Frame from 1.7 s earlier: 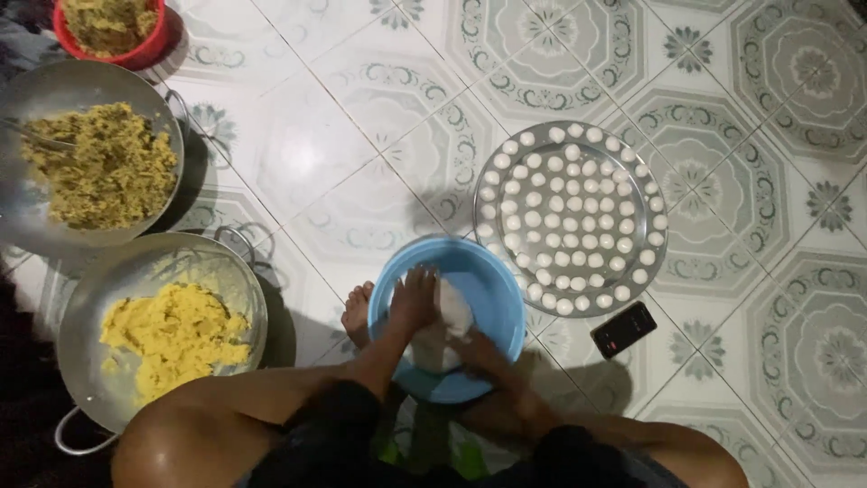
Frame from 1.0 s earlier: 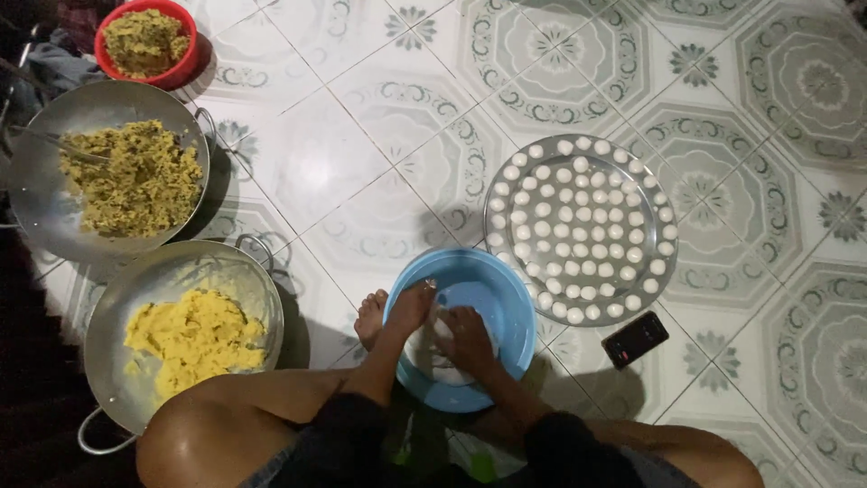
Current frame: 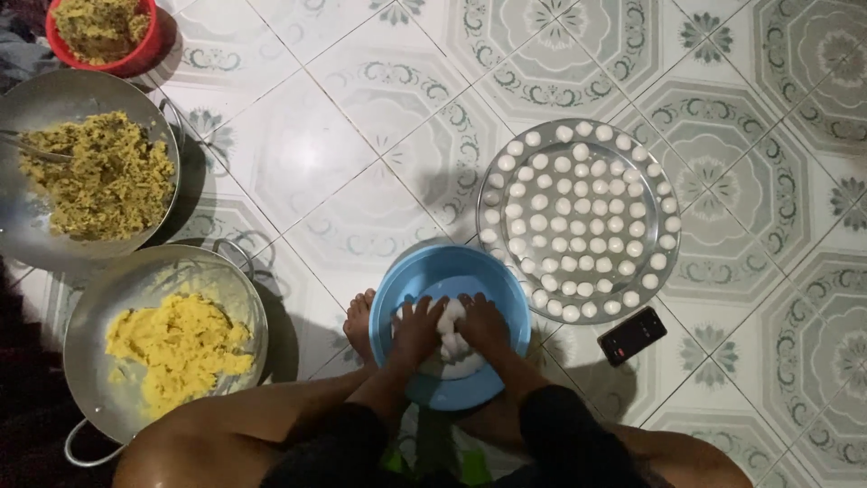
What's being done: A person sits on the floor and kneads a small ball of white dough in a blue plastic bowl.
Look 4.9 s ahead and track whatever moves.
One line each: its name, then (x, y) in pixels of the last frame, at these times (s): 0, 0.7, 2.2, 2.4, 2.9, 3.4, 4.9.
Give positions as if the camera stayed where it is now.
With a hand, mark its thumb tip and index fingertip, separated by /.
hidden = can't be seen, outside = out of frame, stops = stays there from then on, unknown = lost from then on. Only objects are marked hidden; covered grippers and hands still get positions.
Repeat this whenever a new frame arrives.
white dough ball: (447, 339) (448, 338) (446, 359) (439, 357) (441, 335) (439, 327) (443, 337)
left hand: (437, 339)/(443, 300) (446, 343)/(445, 297) (440, 336)/(429, 339) (431, 337)/(425, 321) (437, 303)/(429, 298) (432, 283)/(426, 285) (405, 293)/(397, 282)
right hand: (457, 319)/(461, 298) (457, 336)/(461, 295) (444, 320)/(449, 312) (433, 345)/(445, 330) (438, 309)/(448, 295) (471, 290)/(469, 303) (438, 321)/(448, 305)

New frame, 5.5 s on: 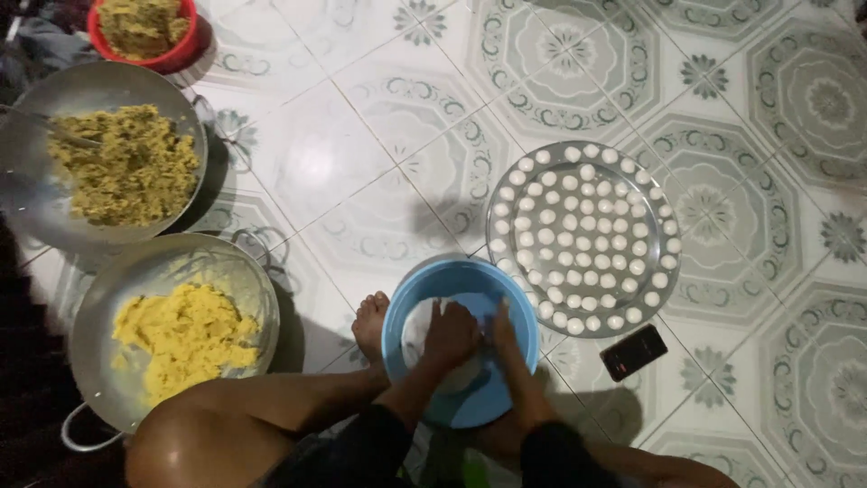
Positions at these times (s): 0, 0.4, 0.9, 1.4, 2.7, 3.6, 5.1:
white dough ball: (439, 346) (443, 365) (449, 356) (448, 347) (442, 341) (455, 363) (428, 342)
left hand: (481, 327)/(466, 328) (425, 337)/(427, 336) (445, 348)/(445, 330) (445, 303)/(438, 321) (429, 320)/(419, 306) (457, 342)/(451, 334) (451, 333)/(448, 330)
right hand: (502, 297)/(479, 309) (405, 337)/(409, 322) (451, 363)/(456, 342) (447, 312)/(466, 310) (463, 294)/(469, 306) (452, 329)/(456, 322) (425, 285)/(428, 285)

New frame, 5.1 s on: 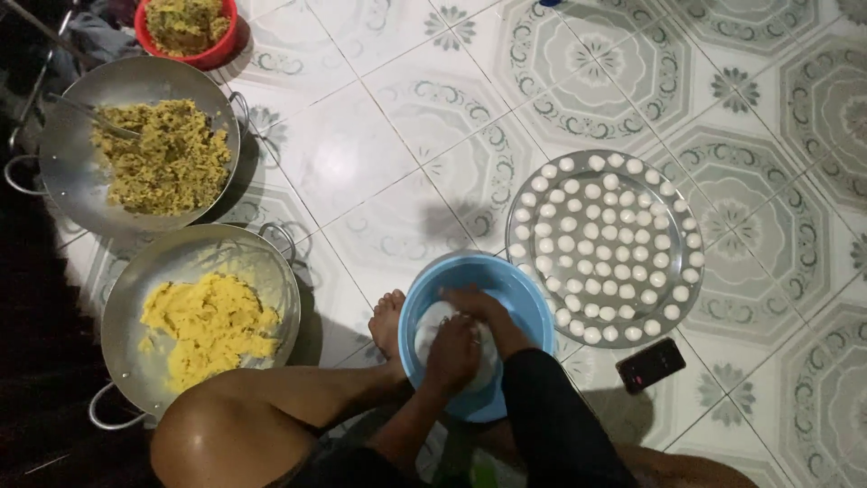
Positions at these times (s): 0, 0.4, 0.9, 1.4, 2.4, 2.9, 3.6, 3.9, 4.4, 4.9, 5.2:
white dough ball: (451, 344) (460, 366) (466, 350) (456, 333) (468, 366) (464, 356) (465, 350) (459, 348) (454, 333) (446, 347) (454, 359)
left hand: (477, 336)/(473, 333) (461, 325)/(458, 326) (460, 346)/(457, 328) (483, 295)/(474, 291) (462, 338)/(461, 333) (458, 349)/(456, 330) (461, 336)/(461, 325) (462, 310)/(452, 308) (465, 300)/(456, 294) (423, 298)/(425, 299) (455, 321)/(450, 326)
right hand: (450, 288)/(451, 289) (451, 363)/(461, 343) (472, 348)/(483, 331) (489, 310)/(487, 315) (483, 361)/(486, 344) (467, 363)/(476, 341) (467, 341)/(479, 326) (464, 314)/(478, 312) (497, 327)/(489, 324) (431, 306)/(443, 309) (454, 356)/(461, 352)

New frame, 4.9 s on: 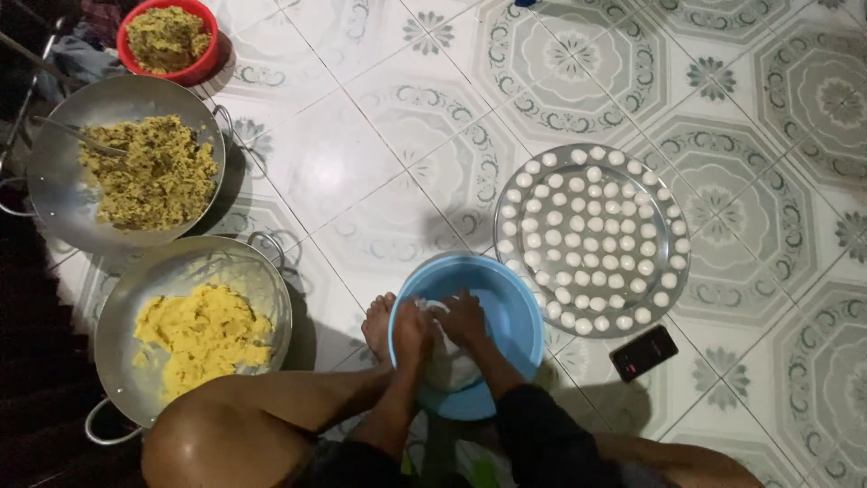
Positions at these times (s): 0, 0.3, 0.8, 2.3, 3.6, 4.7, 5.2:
white dough ball: (446, 347) (453, 358) (456, 367) (449, 349) (455, 338) (451, 363) (449, 364)
left hand: (418, 300)/(422, 300) (453, 320)/(448, 326) (447, 345)/(449, 330) (436, 298)/(427, 292) (458, 292)/(448, 297) (451, 319)/(449, 324) (436, 345)/(435, 327)
right hand: (429, 307)/(441, 309) (452, 354)/(459, 350) (455, 364)/(461, 345) (441, 319)/(452, 313) (464, 314)/(474, 309) (454, 367)/(465, 349) (446, 370)/(456, 345)

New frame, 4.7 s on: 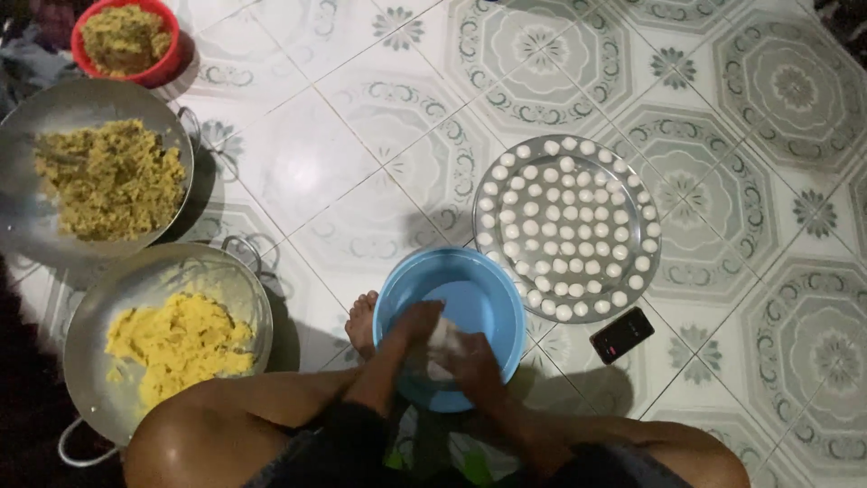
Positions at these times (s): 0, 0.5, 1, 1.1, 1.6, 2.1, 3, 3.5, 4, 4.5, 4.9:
white dough ball: (442, 347) (439, 348) (439, 324) (437, 323) (433, 341) (421, 338) (431, 328) (423, 329) (417, 330) (424, 349) (411, 351)
left hand: (439, 305)/(437, 310) (426, 331)/(424, 313) (435, 286)/(426, 286) (441, 274)/(434, 277) (434, 311)/(429, 304) (420, 290)/(421, 293) (419, 311)/(417, 307) (421, 278)/(416, 277) (369, 288)/(384, 285) (418, 326)/(416, 318) (406, 345)/(399, 320)
right hand: (444, 349)/(454, 332) (437, 353)/(446, 328) (442, 291)/(453, 293) (453, 287)/(458, 296) (421, 284)/(426, 283) (422, 341)/(421, 326) (431, 323)/(439, 306) (456, 305)/(448, 328) (403, 284)/(421, 281) (435, 322)/(439, 316) (417, 350)/(423, 330)

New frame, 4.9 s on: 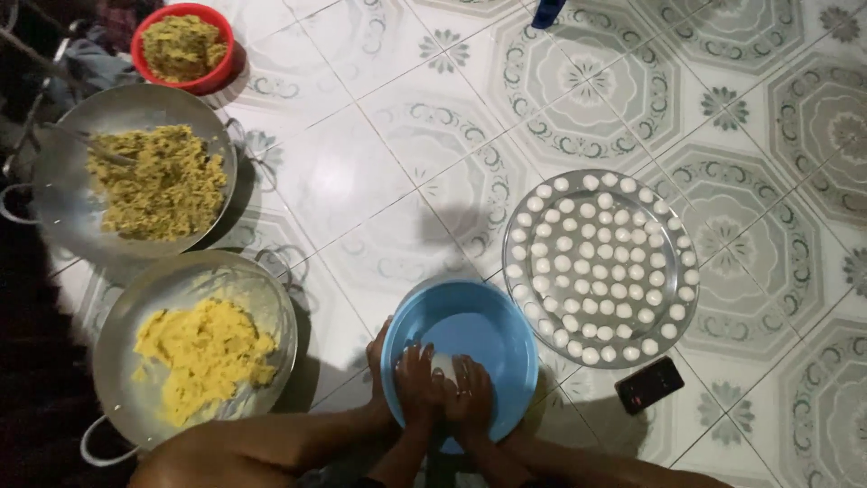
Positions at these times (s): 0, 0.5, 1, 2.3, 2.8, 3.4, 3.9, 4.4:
white dough ball: (442, 378) (437, 327) (454, 356) (448, 355) (445, 342) (437, 363) (447, 391) (447, 359)
left hand: (436, 371)/(431, 345) (459, 288)/(453, 277) (438, 335)/(432, 321) (447, 325)/(443, 319) (439, 311)/(430, 314) (440, 307)/(441, 302) (444, 373)/(443, 348) (453, 329)/(447, 316)
right hand: (447, 378)/(455, 358) (454, 313)/(462, 315) (426, 302)/(456, 298) (442, 358)/(450, 328) (461, 324)/(475, 334) (437, 356)/(448, 330) (442, 405)/(450, 360) (438, 365)/(458, 325)

